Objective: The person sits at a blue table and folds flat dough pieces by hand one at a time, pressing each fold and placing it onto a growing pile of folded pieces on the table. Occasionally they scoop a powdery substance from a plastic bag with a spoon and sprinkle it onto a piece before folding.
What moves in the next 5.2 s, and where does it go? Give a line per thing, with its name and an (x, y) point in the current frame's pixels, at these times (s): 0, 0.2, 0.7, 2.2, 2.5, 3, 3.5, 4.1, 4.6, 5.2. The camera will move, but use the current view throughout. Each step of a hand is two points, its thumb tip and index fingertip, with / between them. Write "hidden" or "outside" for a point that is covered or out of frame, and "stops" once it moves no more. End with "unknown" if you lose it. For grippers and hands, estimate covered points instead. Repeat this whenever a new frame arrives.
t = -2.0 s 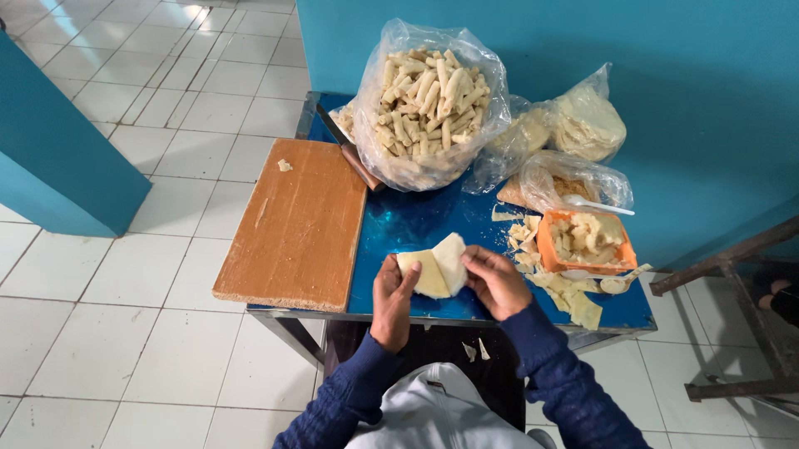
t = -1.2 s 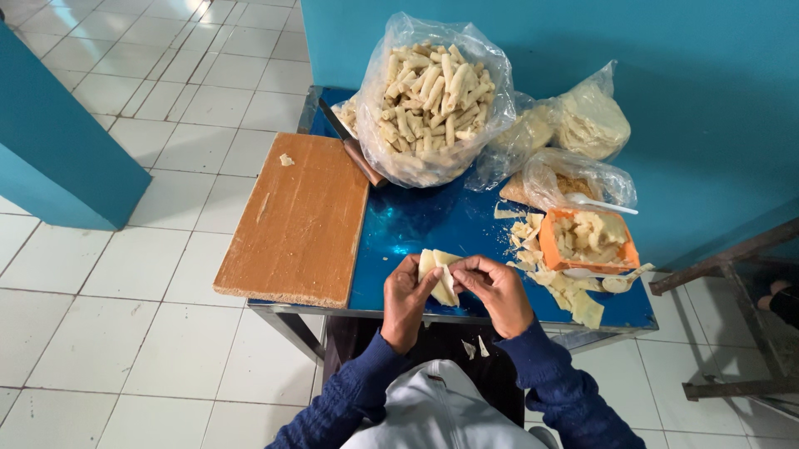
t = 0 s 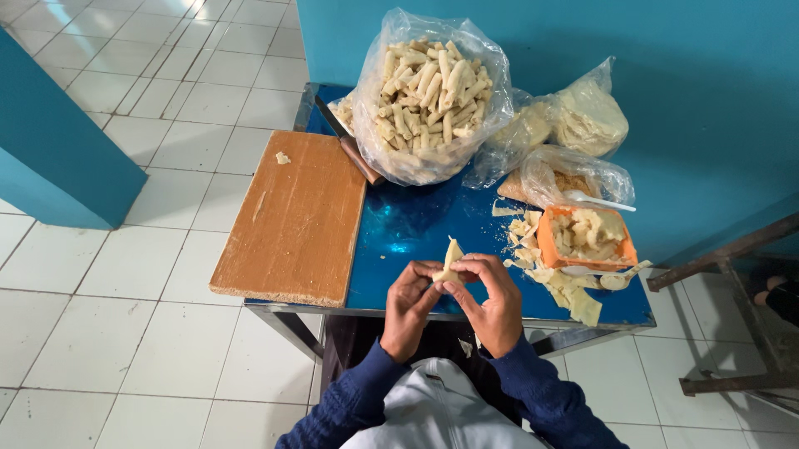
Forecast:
stack of thin dough wrappers: (449, 262) (450, 264) (444, 271) (447, 276) (446, 277) (449, 281) (448, 282) (449, 284) (449, 282) (441, 283)
left hand: (440, 282)/(440, 277) (448, 293)/(443, 290) (446, 289)/(441, 283) (446, 292)/(443, 289) (443, 292)/(442, 290) (443, 295)/(443, 292) (449, 298)/(444, 290) (446, 296)/(432, 290) (449, 302)/(439, 299) (431, 285)/(427, 274)
right hand: (447, 283)/(456, 265) (453, 283)/(457, 275) (457, 290)/(457, 288) (457, 295)/(457, 292) (458, 297)/(456, 296) (463, 298)/(456, 301) (459, 306)/(458, 304) (455, 304)/(456, 305) (461, 302)/(458, 307) (470, 282)/(468, 268)

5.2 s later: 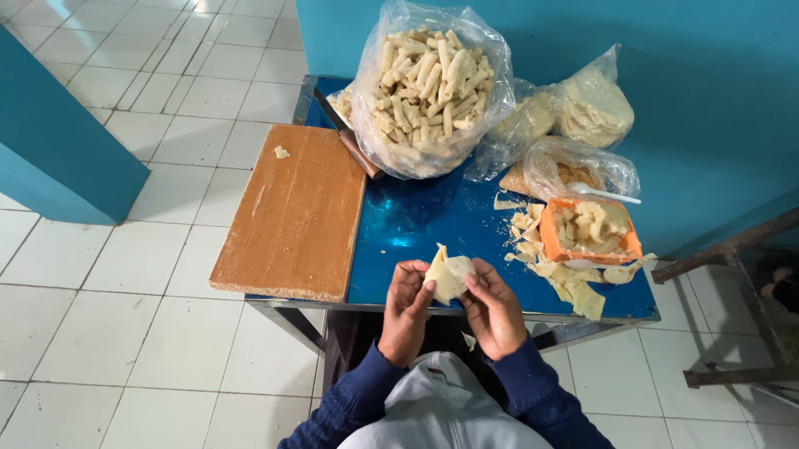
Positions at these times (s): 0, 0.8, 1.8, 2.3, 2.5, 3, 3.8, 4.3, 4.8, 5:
stack of thin dough wrappers: (443, 277) (410, 276) (431, 278) (424, 278) (418, 273) (423, 269) (428, 278) (432, 282) stops
thin dough wrapper: (459, 272) (445, 223) (452, 222) stops
thin dough wrapper: hidden hidden hidden (471, 251) (470, 202) (454, 236) stops
left hand: (433, 279)/(429, 268) (389, 268)/(396, 260) (430, 278)/(426, 271) (410, 273)/(414, 274) (403, 270)/(407, 271) (411, 270)/(416, 268) (439, 283)/(426, 271) (438, 283)/(429, 276) (441, 284)/(431, 278) (434, 278)/(433, 280)
right hand: (473, 276)/(470, 261) (445, 235)/(448, 201) (449, 280)/(446, 278) (488, 240)/(485, 239) (477, 211)/(473, 206) (448, 252)/(445, 238) (450, 274)/(441, 277) (452, 279)/(444, 283) stops

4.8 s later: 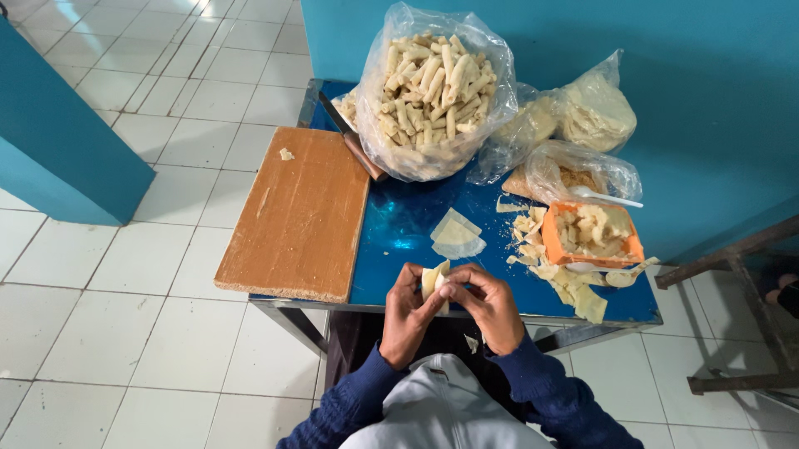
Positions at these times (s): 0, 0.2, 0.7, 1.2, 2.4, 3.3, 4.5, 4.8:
stack of thin dough wrappers: (434, 283) (439, 281) (437, 275) (408, 272) (430, 278) (412, 274) (429, 270) (409, 267)
thin dough wrapper: hidden hidden (464, 275) (455, 237) (457, 247) (457, 247) hidden hidden
thin dough wrapper: hidden hidden hidden hidden hidden (474, 230) (461, 254) (458, 260)
thin dough wrapper: hidden hidden hidden hidden hidden hidden (462, 253) (493, 237)
left hand: (443, 286)/(434, 281) (436, 281)/(435, 282) (419, 275)/(425, 274) (387, 271)/(393, 274) (426, 280)/(423, 283) (387, 270)/(394, 276) (404, 273)/(410, 274) (386, 271)/(389, 271)
right hand: (446, 288)/(443, 288) (450, 286)/(449, 289) (480, 271)/(473, 260) (460, 243)/(458, 237) (438, 287)/(443, 281) (487, 244)/(489, 240) (482, 260)/(478, 259) (499, 247)/(499, 243)

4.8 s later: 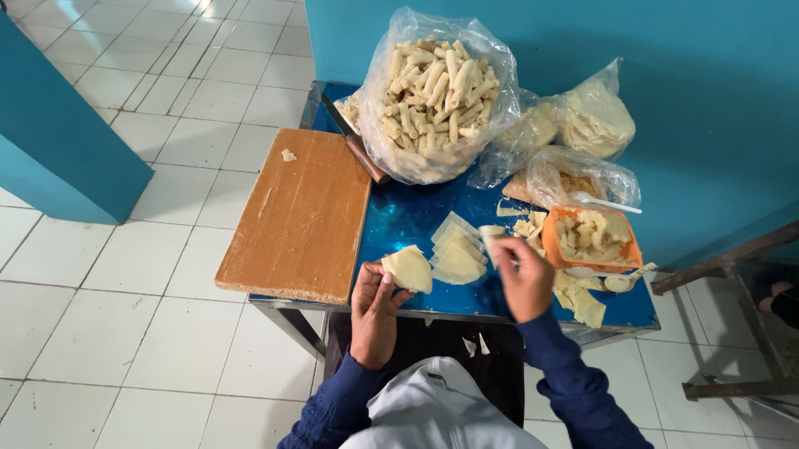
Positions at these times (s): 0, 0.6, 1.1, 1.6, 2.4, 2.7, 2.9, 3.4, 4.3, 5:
stack of thin dough wrappers: (408, 269) (407, 272) (406, 274) (415, 277) (412, 270) (430, 273) (432, 279) (439, 277) (404, 290) (431, 304)
thin dough wrapper: (492, 241) (455, 277) hidden hidden hidden hidden hidden hidden hidden hidden
thin dough wrapper: hidden hidden (473, 256) (486, 257) (457, 272) hidden hidden hidden (456, 275) hidden
thin dough wrapper: hidden hidden hidden hidden hidden hidden hidden hidden (501, 255) (455, 279)
left hand: (385, 274)/(389, 274) (385, 276)/(388, 276) (395, 276)/(390, 275) (410, 280)/(399, 279) (390, 274)/(393, 273) (409, 276)/(417, 279) (427, 282)/(419, 275) (432, 285)/(425, 287) (390, 295)/(384, 276) (416, 307)/(411, 298)
right hand: (497, 251)/(498, 247) (460, 287)/(453, 275) (484, 254)/(483, 258) (511, 248)/(504, 244) (451, 289)/(452, 280) (429, 294)/(435, 274) (444, 282)/(439, 282) (458, 285)/(453, 282) (513, 261)/(509, 258) (440, 306)/(441, 291)

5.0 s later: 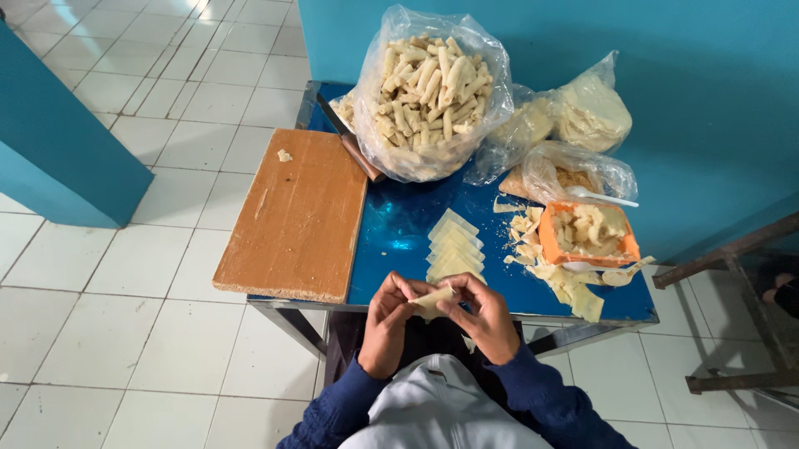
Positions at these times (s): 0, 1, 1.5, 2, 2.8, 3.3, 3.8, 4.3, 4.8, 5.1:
stack of thin dough wrappers: (431, 302) (453, 312) (461, 309) (452, 301) (456, 301) (446, 297) (398, 299) (411, 298) (442, 304) (443, 313)
left hand: (415, 305)/(411, 296) (457, 307)/(455, 312) (453, 307)/(444, 309) (441, 290)/(444, 297) (457, 304)/(441, 295) (430, 297)/(421, 302) (392, 301)/(379, 293) (403, 313)/(395, 279) (435, 307)/(430, 283) (438, 313)/(439, 287)
right hand: (439, 304)/(441, 289) (527, 266)/(521, 248) (474, 301)/(484, 307) (453, 313)/(459, 301) (464, 304)/(456, 302) (494, 290)/(486, 292) (482, 284)/(484, 280) (452, 310)/(448, 290) (461, 293)/(463, 296) (452, 312)/(462, 292)

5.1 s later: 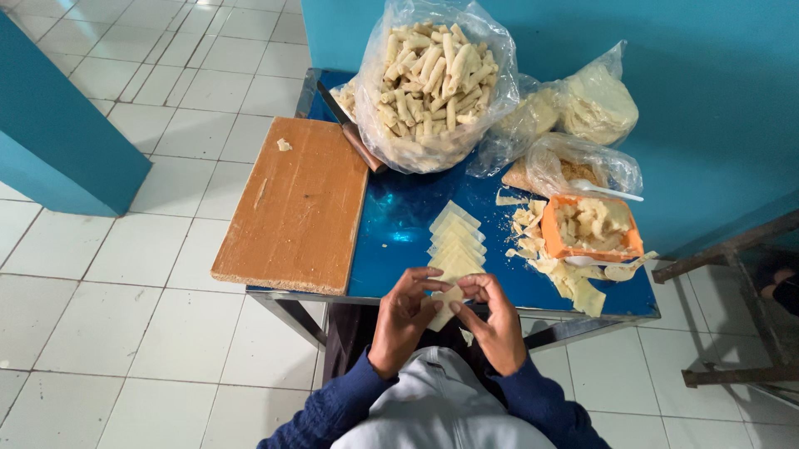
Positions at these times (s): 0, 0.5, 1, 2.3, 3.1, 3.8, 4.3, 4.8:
stack of thin dough wrappers: (443, 306) (456, 290) stops
left hand: (438, 306)/(439, 280) (447, 294)/(441, 275) (436, 286)/(432, 287) (464, 317)/(467, 279) (469, 330)/(471, 282) (465, 333)/(464, 281) (467, 337)/(462, 280) (461, 330)/(447, 277)
right hand: (452, 305)/(462, 285) (468, 279)/(480, 249) (459, 279)/(470, 243) (470, 284)/(484, 239) (512, 241)/(511, 231) (575, 259)/(584, 246) (569, 265)/(581, 243) (499, 286)/(460, 260)

